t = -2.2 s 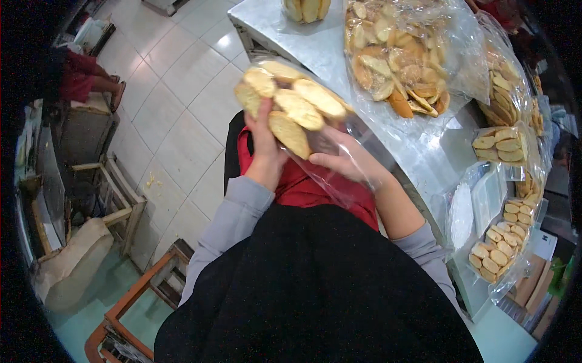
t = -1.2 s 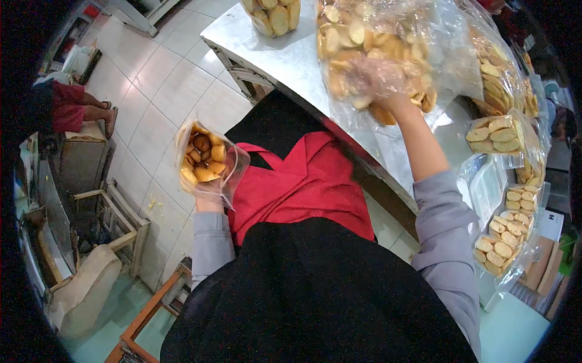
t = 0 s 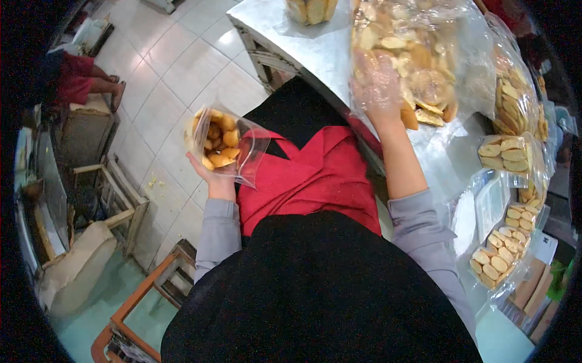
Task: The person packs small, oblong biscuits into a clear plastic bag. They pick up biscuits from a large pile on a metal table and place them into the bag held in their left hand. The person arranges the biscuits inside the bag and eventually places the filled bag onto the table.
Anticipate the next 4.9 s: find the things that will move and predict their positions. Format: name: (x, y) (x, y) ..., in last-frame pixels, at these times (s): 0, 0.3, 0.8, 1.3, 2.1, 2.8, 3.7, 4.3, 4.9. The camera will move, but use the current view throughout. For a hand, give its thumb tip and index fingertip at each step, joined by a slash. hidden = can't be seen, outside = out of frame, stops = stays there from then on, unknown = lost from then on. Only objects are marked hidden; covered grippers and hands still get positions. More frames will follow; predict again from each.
small clear zip bag of biscuits: (220, 142) (223, 140) (271, 125) (280, 132) (279, 136) (278, 131) (253, 123) (239, 134) (254, 131)
handful of oblong biscuits: hidden (400, 77) (326, 160) (310, 147) (300, 153) (309, 151) hidden hidden hidden
small golden biscuit: hidden hidden hidden hidden hidden hidden hidden (448, 102) (287, 141)
left hand: (186, 148)/(201, 124) (186, 139)/(202, 113) (233, 121)/(234, 113) (237, 122)/(242, 115) (235, 116)/(243, 109) (232, 123)/(237, 110) (211, 124)/(225, 108) (210, 125)/(233, 102) (205, 138)/(220, 115)
right hand: (360, 79)/(363, 52) (388, 91)/(393, 60) (330, 176)/(326, 141) (311, 172)/(315, 129) (317, 159)/(317, 144) (320, 153)/(316, 155) (354, 164)/(345, 143) (440, 102)/(446, 83) (303, 153)/(299, 135)

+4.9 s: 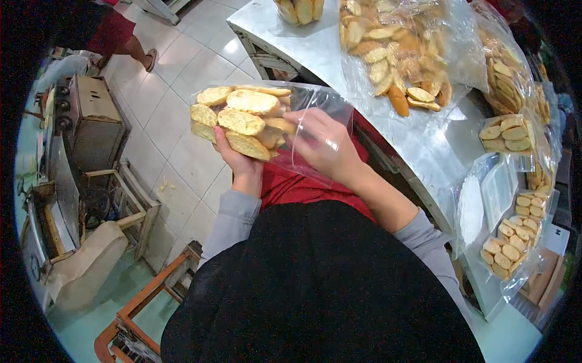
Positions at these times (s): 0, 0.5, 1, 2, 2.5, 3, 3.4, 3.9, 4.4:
small clear zip bag of biscuits: (255, 123) (266, 124) (244, 131) (265, 125) (350, 148) (352, 126) (337, 137) (329, 126) (327, 132)
pale oval biscuit: (420, 94) (420, 94) (417, 93) (286, 119) hidden hidden hidden hidden hidden
pale oblong biscuit: (424, 104) (424, 104) (424, 104) (424, 104) (424, 104) (424, 104) (424, 104) (424, 104) (450, 88)
left hand: (209, 129)/(223, 111) (222, 128)/(239, 110) (210, 122)/(227, 101) (226, 134)/(244, 114) (308, 149)/(320, 170) (360, 158)/(326, 103) (331, 158)/(320, 99) (336, 152)/(306, 94) (333, 160)/(306, 105)
right hand: (296, 136)/(291, 119) (288, 142)/(279, 129) (427, 97)/(429, 88) (302, 124)/(294, 111) (373, 114)/(373, 113) (379, 114)/(370, 112) (461, 92)/(452, 78) (437, 90)/(435, 76) (448, 91)/(446, 80)

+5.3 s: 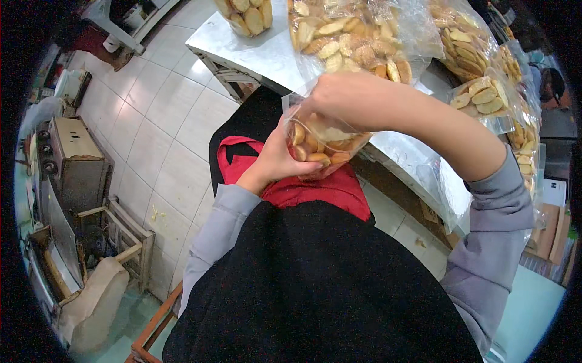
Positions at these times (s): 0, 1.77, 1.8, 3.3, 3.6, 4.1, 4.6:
small clear zip bag of biscuits: (321, 141) (320, 132) (319, 131) (270, 150) (268, 150) (263, 152) (269, 149)
pale oblong biscuit: (327, 130) (329, 124) (329, 122) (263, 143) (259, 143) (252, 145) (257, 142)
left hand: (322, 167)/(307, 107) (304, 144)/(282, 98) (295, 135)/(281, 101) (257, 130)/(254, 102) (256, 127)/(252, 100) (266, 116)/(269, 83) (247, 133)/(248, 96)
right hand: (331, 117)/(322, 114) (410, 103)/(387, 84) (409, 100)/(387, 83) (270, 62)/(281, 58) (264, 62)/(277, 57) (256, 68)/(270, 59) (267, 64)/(281, 57)

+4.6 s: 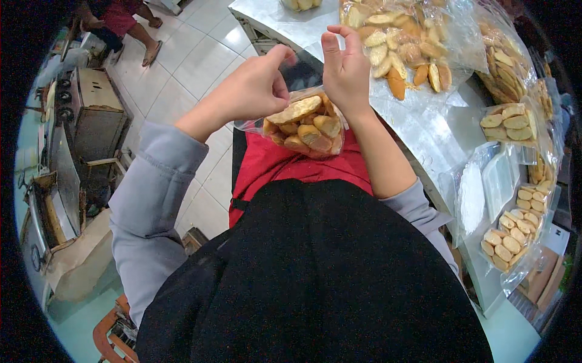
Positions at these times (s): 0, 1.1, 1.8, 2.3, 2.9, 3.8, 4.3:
small clear zip bag of biscuits: (303, 121) (304, 116) (300, 139) (303, 137) (465, 173) (496, 246) (512, 244)
pale oblong biscuit: (295, 110) (304, 107) (293, 131) (312, 130) (446, 174) hidden hidden
left hand: (283, 101)/(292, 64) (261, 118)/(272, 82) (297, 112)/(305, 74) (264, 137)/(258, 96) (250, 125)/(243, 73) (294, 141)/(305, 106) (277, 125)/(284, 100)
right hand: (320, 35)/(332, 33) (339, 34)/(350, 34) (286, 65)/(314, 37) (295, 67)/(327, 39) (504, 164)/(501, 132) (483, 266)/(478, 265) (495, 213)/(497, 219)

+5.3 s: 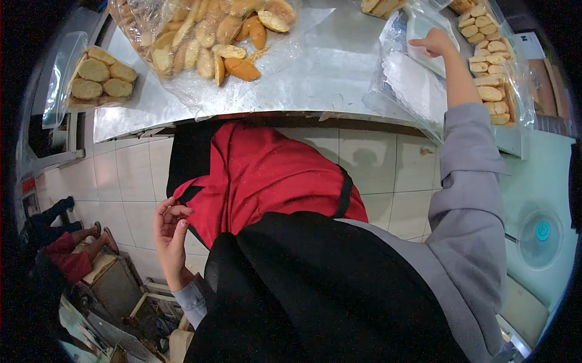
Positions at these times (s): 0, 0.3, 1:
left hand: (186, 219)/(173, 197) (184, 218)/(171, 196) (177, 225)/(164, 204)
right hand: (409, 40)/(430, 50) (430, 37)/(438, 41) (458, 33)/(460, 12)

